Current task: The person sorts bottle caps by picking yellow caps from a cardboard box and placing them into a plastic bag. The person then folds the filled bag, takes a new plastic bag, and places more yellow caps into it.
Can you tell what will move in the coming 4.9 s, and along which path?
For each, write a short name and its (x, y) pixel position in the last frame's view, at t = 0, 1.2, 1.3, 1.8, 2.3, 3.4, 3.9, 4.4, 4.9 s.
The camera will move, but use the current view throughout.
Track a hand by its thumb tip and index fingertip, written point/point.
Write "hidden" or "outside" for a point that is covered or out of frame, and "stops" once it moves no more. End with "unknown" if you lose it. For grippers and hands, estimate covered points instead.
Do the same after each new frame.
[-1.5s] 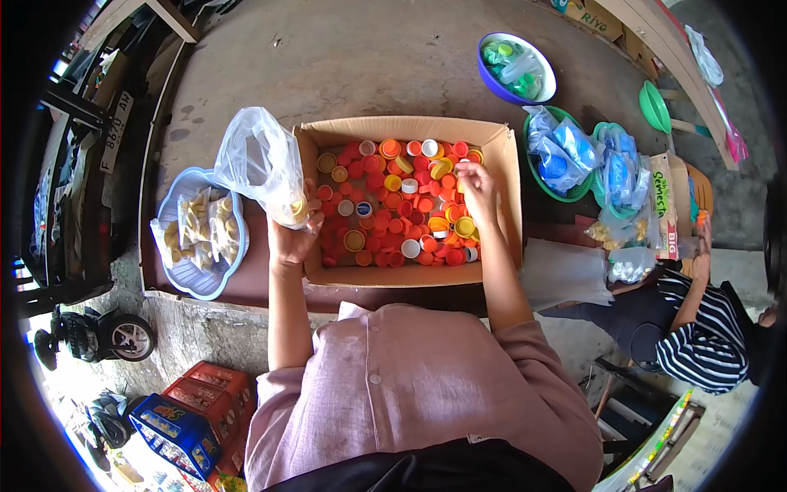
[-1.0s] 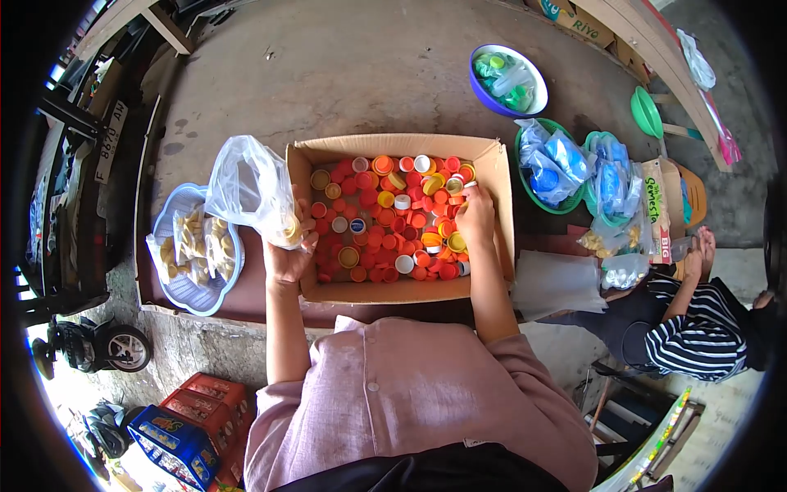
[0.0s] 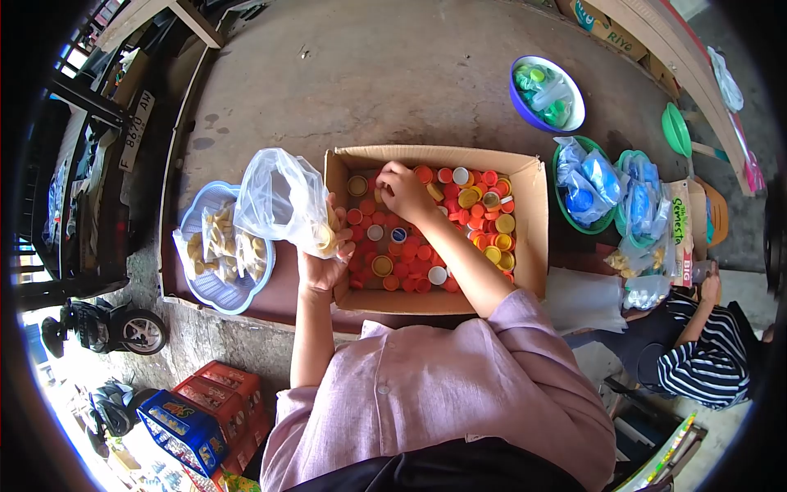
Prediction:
right hand: (379, 186)/(379, 182) (424, 229)/(415, 210) (423, 232)/(415, 215) (387, 202)/(400, 170) (412, 196)/(405, 188) (470, 182)/(474, 179) (468, 196)/(470, 185) (463, 203)/(485, 181) (476, 214)/(478, 205)

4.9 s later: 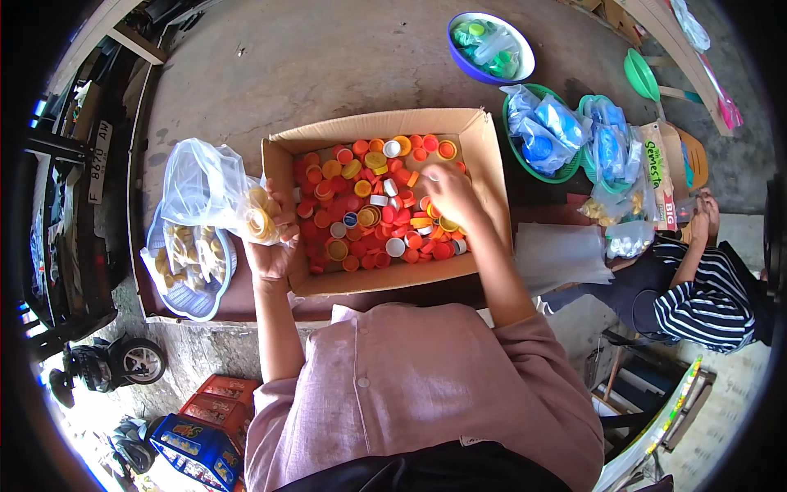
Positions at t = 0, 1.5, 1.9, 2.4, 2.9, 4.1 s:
clear plastic bag with yellow caps: (219, 192) (309, 187) (303, 200) (267, 180) (249, 180) (252, 180)
left hand: (242, 209)/(269, 178) (271, 207)/(285, 188) (266, 206)/(293, 183) (248, 205)/(279, 186) (249, 211)/(272, 178) (247, 205)/(271, 187)
right hand: (425, 178)/(427, 169) (457, 168)/(461, 157) (322, 202)/(320, 182) (453, 225)/(459, 206) (443, 195)/(450, 187) (423, 250)/(426, 245)

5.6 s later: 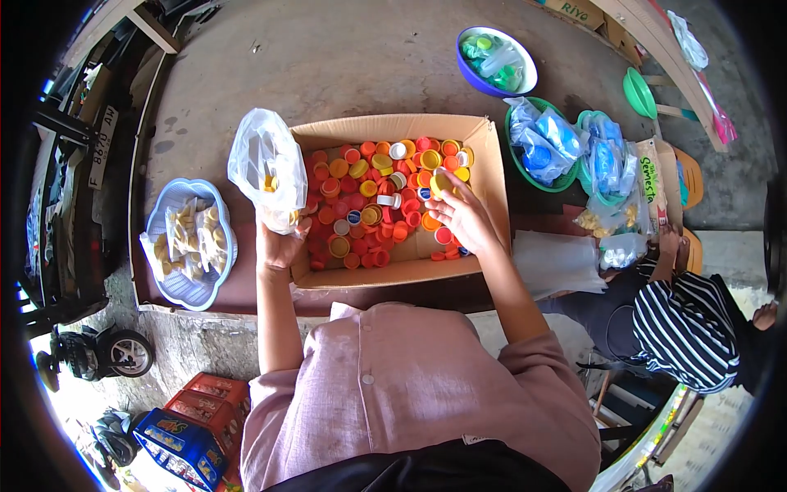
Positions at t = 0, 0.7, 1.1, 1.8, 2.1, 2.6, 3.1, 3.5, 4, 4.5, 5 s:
clear plastic bag with yellow caps: (268, 169) (280, 169) (280, 169) (301, 171) (309, 172) (312, 170) (308, 168) (295, 171) (274, 174) (277, 178) (325, 184)
yellow bottle cap: hidden hidden hidden hidden (463, 210) (469, 201) (476, 191) (464, 195) (464, 195) hidden hidden
yellow bottle cap: hidden hidden hidden hidden hidden hidden hidden hidden (423, 244) (408, 249) (408, 249)
right hand: (445, 190)/(442, 173) (446, 174)/(445, 172) (424, 193)/(423, 178) (438, 197)/(441, 182) (454, 172)/(456, 165) (457, 215)/(460, 179) (481, 174)/(464, 174) (454, 204)/(452, 204) (417, 247)/(419, 235) (447, 175)/(451, 162) (442, 156)/(441, 154)

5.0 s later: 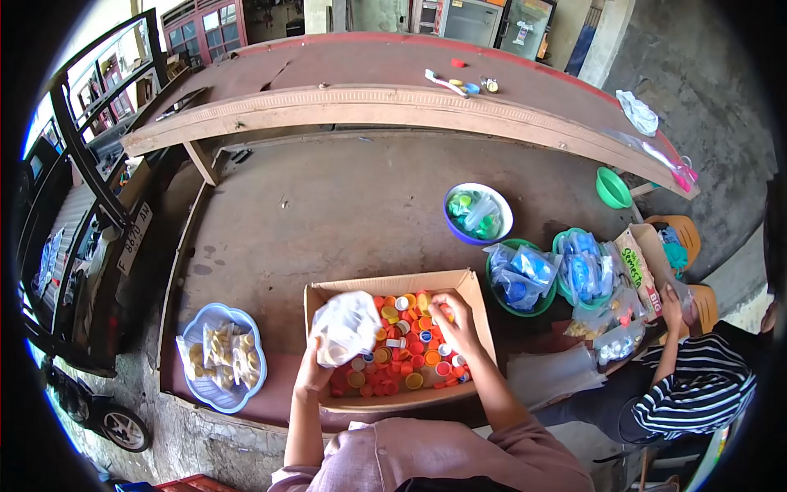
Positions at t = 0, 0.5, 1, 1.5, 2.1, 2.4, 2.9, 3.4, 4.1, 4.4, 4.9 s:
clear plastic bag with yellow caps: (346, 328) (386, 351) (424, 357) (368, 429) (421, 443) (426, 440) (413, 447) (256, 415) (278, 397) (283, 398) (311, 393)
left hand: (310, 330)/(332, 318) (353, 349)/(368, 330) (345, 353)/(339, 332) (380, 421)/(365, 402) (415, 457)/(415, 443) (406, 443)/(399, 441) (385, 453)/(379, 444) (262, 431)/(256, 420) (268, 408)/(267, 399) (271, 409)/(270, 399) (302, 405)/(297, 393)
right hand: (430, 306)/(430, 304) (405, 356)/(409, 341) (428, 342)/(433, 337) (392, 454)/(388, 444) (440, 447)/(435, 438) (462, 441)/(460, 434) (478, 413)/(480, 412) (379, 307)/(374, 299) (379, 305)/(378, 300) (392, 319)/(389, 314) (411, 343)/(413, 333)

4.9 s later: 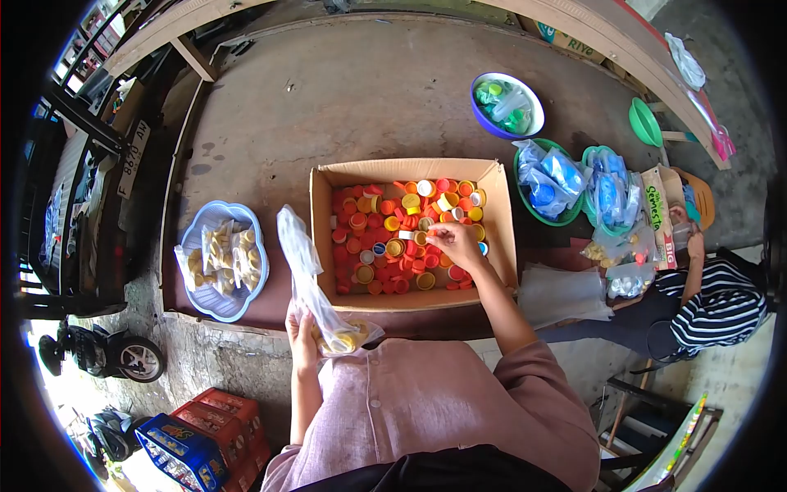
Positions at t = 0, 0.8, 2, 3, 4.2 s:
clear plastic bag with yellow caps: (315, 293) (402, 347) (490, 324) (446, 279) (450, 207)
left hand: (305, 308)/(300, 294) (378, 349)/(381, 339) (447, 335)/(443, 335) (404, 311)/(389, 311) (401, 230)/(411, 237)
right hand: (427, 236)/(429, 225) (423, 351)/(408, 329) (540, 277)/(553, 279) (511, 254)/(491, 239) (447, 238)/(449, 223)

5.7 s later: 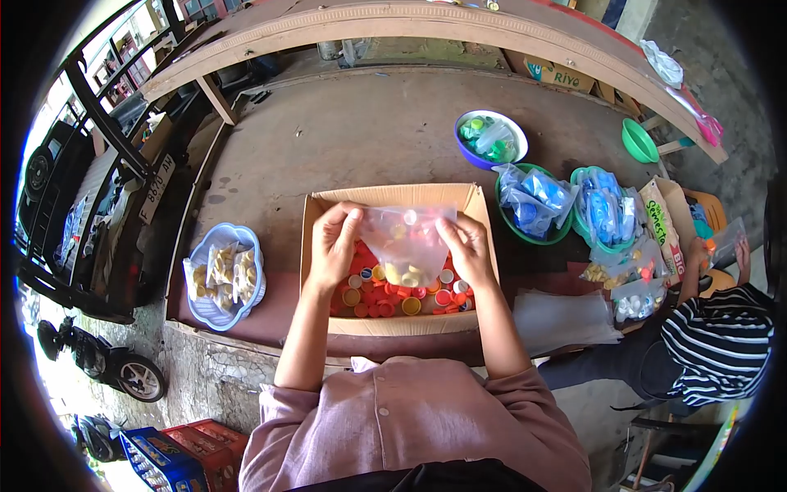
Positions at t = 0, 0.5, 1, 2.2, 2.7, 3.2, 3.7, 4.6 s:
clear plastic bag with yellow caps: (405, 245) (395, 235) (411, 203) (398, 216) (396, 220) (395, 227) (394, 225) (392, 242)
left hand: (361, 209)/(367, 217) (327, 191)/(311, 156) (382, 234)/(391, 237) (372, 231)/(373, 238) (387, 238)/(382, 230) (383, 241)/(380, 237) (378, 236)/(379, 225) (364, 226)/(371, 230)
right hand: (436, 219)/(425, 219) (413, 257)/(409, 252) (420, 228)/(412, 224) (413, 225)/(410, 221) (403, 233)/(404, 224) (403, 233)/(397, 239) (408, 225)/(405, 221) (407, 231)/(403, 227)

